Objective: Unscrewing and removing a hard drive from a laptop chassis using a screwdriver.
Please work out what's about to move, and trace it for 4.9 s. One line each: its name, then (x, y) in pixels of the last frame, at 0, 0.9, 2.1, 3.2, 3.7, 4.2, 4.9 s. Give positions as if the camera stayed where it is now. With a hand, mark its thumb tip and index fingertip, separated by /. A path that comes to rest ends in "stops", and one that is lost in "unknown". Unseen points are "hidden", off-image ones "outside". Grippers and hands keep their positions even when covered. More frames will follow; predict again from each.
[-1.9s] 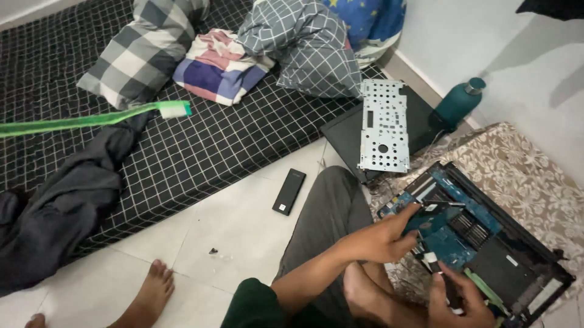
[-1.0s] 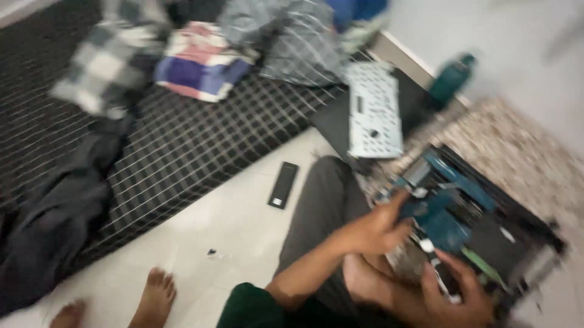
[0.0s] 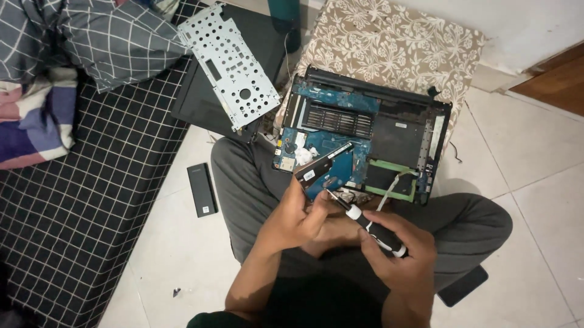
blue and black hard drive: (326, 170) (338, 167) (334, 161) (334, 162) (333, 160) (331, 156) (330, 152)
black and white screwdriver: (371, 228) (367, 229) (366, 212) (363, 214) (360, 212) (357, 210) (353, 206)
left hand: (325, 191)/(327, 174) (331, 193)/(339, 162) (328, 183)/(335, 156) (329, 182)/(333, 156) (328, 181)/(332, 155) (326, 179)/(329, 152) (323, 173)/(329, 145)
right hand: (362, 231)/(366, 215) (356, 231)/(361, 215) (357, 214)/(360, 206) (344, 218)/(353, 204) (346, 218)/(355, 199) (343, 217)/(355, 198) (345, 210)/(352, 200)

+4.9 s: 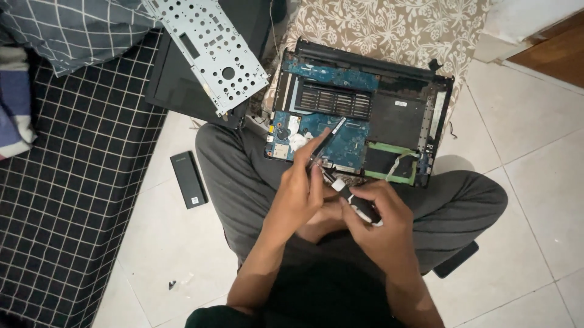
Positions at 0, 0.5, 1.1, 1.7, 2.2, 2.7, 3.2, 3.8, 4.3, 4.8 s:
blue and black hard drive: (327, 142) (329, 144) (323, 146) (323, 148) (316, 142) (316, 143) (329, 145) (286, 151) (293, 152) (258, 206)
black and white screwdriver: (353, 199) (357, 198) (354, 198) (354, 197) (346, 200) (345, 197) (348, 198) (383, 197) (359, 208) (331, 192)
left hand: (320, 165)/(325, 134) (321, 166)/(324, 136) (321, 169)/(323, 140) (317, 169)/(317, 140) (311, 166)/(316, 137) (313, 165)/(316, 138) (314, 162)/(329, 132) (292, 177)/(279, 134) (290, 169)/(285, 143) (251, 219)/(245, 181)
right hand: (344, 203)/(351, 192) (350, 200)/(356, 190) (345, 201)/(346, 189) (351, 195)/(347, 190) (341, 210)/(345, 191) (334, 205)/(341, 185) (332, 197)/(338, 182) (375, 200)/(381, 181) (358, 212)/(357, 199) (332, 192)/(327, 177)

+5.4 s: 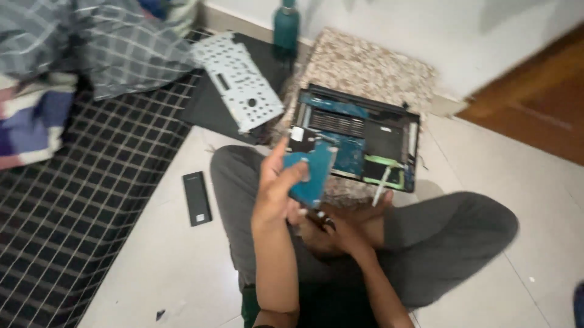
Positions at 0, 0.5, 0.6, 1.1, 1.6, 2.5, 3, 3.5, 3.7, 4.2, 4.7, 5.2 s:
blue and black hard drive: (308, 167) (326, 153) (329, 147) (322, 141) (333, 133) (370, 143) (366, 161) (369, 159) (369, 160) (363, 159) (361, 156) (359, 161)
black and white screwdriver: (324, 220) (447, 166) (448, 144) (432, 126) (428, 126) (450, 149) (439, 185) (414, 186) (406, 185) (399, 179) (394, 180) (390, 179)
left hand: (303, 171)/(299, 144) (331, 151)/(327, 131) (335, 151)/(327, 130) (326, 141)/(317, 127) (338, 132)/(325, 118) (368, 158)/(362, 128) (347, 179)/(341, 150) (347, 178)/(346, 147) (343, 180)/(346, 151) (332, 179)/(337, 154) (334, 172)/(338, 147) (330, 179)/(332, 154)
right hand: (318, 217)/(321, 207) (439, 171)/(455, 163) (441, 145)/(450, 143) (440, 119)/(432, 120) (432, 122)/(427, 118) (446, 149)/(461, 139) (440, 192)/(458, 179) (417, 192)/(434, 183) (409, 191)/(427, 182) (404, 185)/(419, 178) (397, 184)/(414, 179) (393, 184)/(411, 180)

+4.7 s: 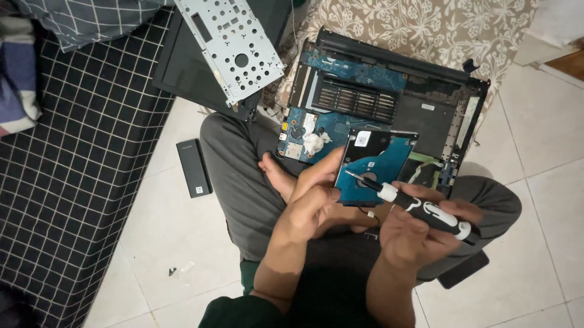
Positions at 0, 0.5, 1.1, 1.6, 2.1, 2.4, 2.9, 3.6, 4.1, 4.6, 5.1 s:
black and white screwdriver: (417, 207) (412, 203) (409, 205) (408, 204) (410, 201) (411, 200) (407, 200) (416, 209) (414, 209) (410, 211) (409, 214)
left hand: (333, 187)/(344, 148) (330, 188)/(338, 151) (333, 189)/(345, 144) (329, 187)/(336, 153) (332, 188)/(339, 152) (332, 188)/(335, 155) (341, 168)/(362, 148) (335, 181)/(331, 149) (338, 184)/(335, 149) stops
right hand: (419, 218)/(448, 209) (414, 214)/(443, 208) (405, 216)/(437, 210) (407, 217)/(437, 208) (415, 213)/(438, 202) (417, 212)/(436, 200) (409, 212)/(432, 201) (417, 219)/(444, 212) (414, 225)/(445, 212) (409, 226)/(442, 210) (405, 225)/(437, 217)

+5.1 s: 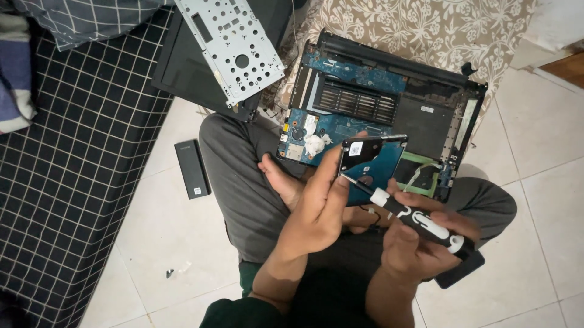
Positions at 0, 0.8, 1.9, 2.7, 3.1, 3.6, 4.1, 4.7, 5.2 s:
blue and black hard drive: (370, 169) (372, 168) (376, 167) (355, 146) (347, 139) (340, 133) (347, 133) (353, 134) (356, 135)
black and white screwdriver: (411, 216) (415, 216) (421, 215) (390, 218) (383, 203) (378, 200) (387, 190) (381, 198) (383, 196)
left hand: (342, 188)/(337, 149) (344, 187)/(342, 150) (354, 185)/(357, 141) (343, 169)/(347, 127) (336, 161)/(343, 122) (332, 153)/(339, 118) (338, 153)/(345, 118) (340, 156)/(350, 123) (346, 157)/(355, 123)
right hand: (406, 227)/(438, 219) (414, 224)/(444, 220) (422, 222)/(451, 218) (378, 226)/(404, 225) (385, 209)/(403, 206) (370, 210)/(396, 199) (379, 195)/(400, 180) (410, 205)/(393, 217) (414, 204)/(400, 195)

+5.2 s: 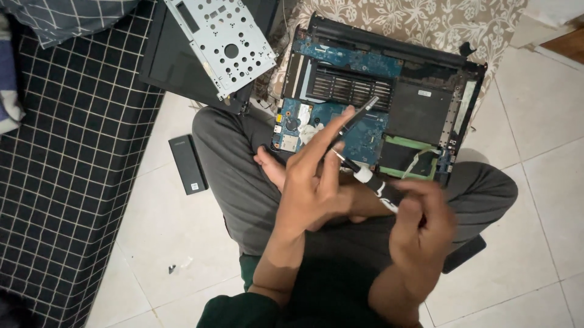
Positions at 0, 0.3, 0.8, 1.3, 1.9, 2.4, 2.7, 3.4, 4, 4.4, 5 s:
blue and black hard drive: (349, 127) (339, 123) (345, 125) (343, 125) (342, 126) (344, 125) (342, 126) (348, 129) (349, 130) (339, 130) (334, 149)
left hand: (338, 150)/(347, 114) (330, 147)/(338, 112) (332, 145)/(343, 111) (331, 147)/(342, 112) (330, 148)/(343, 112) (333, 147)/(342, 112) (334, 146)/(342, 113) (339, 146)/(349, 115) (339, 148)/(352, 117) (331, 135)/(329, 108) (308, 162)/(306, 122)
right hand: (410, 195)/(397, 186) (382, 199)/(396, 188) (394, 192)/(389, 194) (387, 193)/(386, 185) (357, 212)/(391, 189) (361, 209)/(388, 194) (365, 196)/(382, 180) (363, 199)/(370, 189) (372, 196)/(374, 186) (375, 197)/(384, 183) (379, 201)/(388, 181)

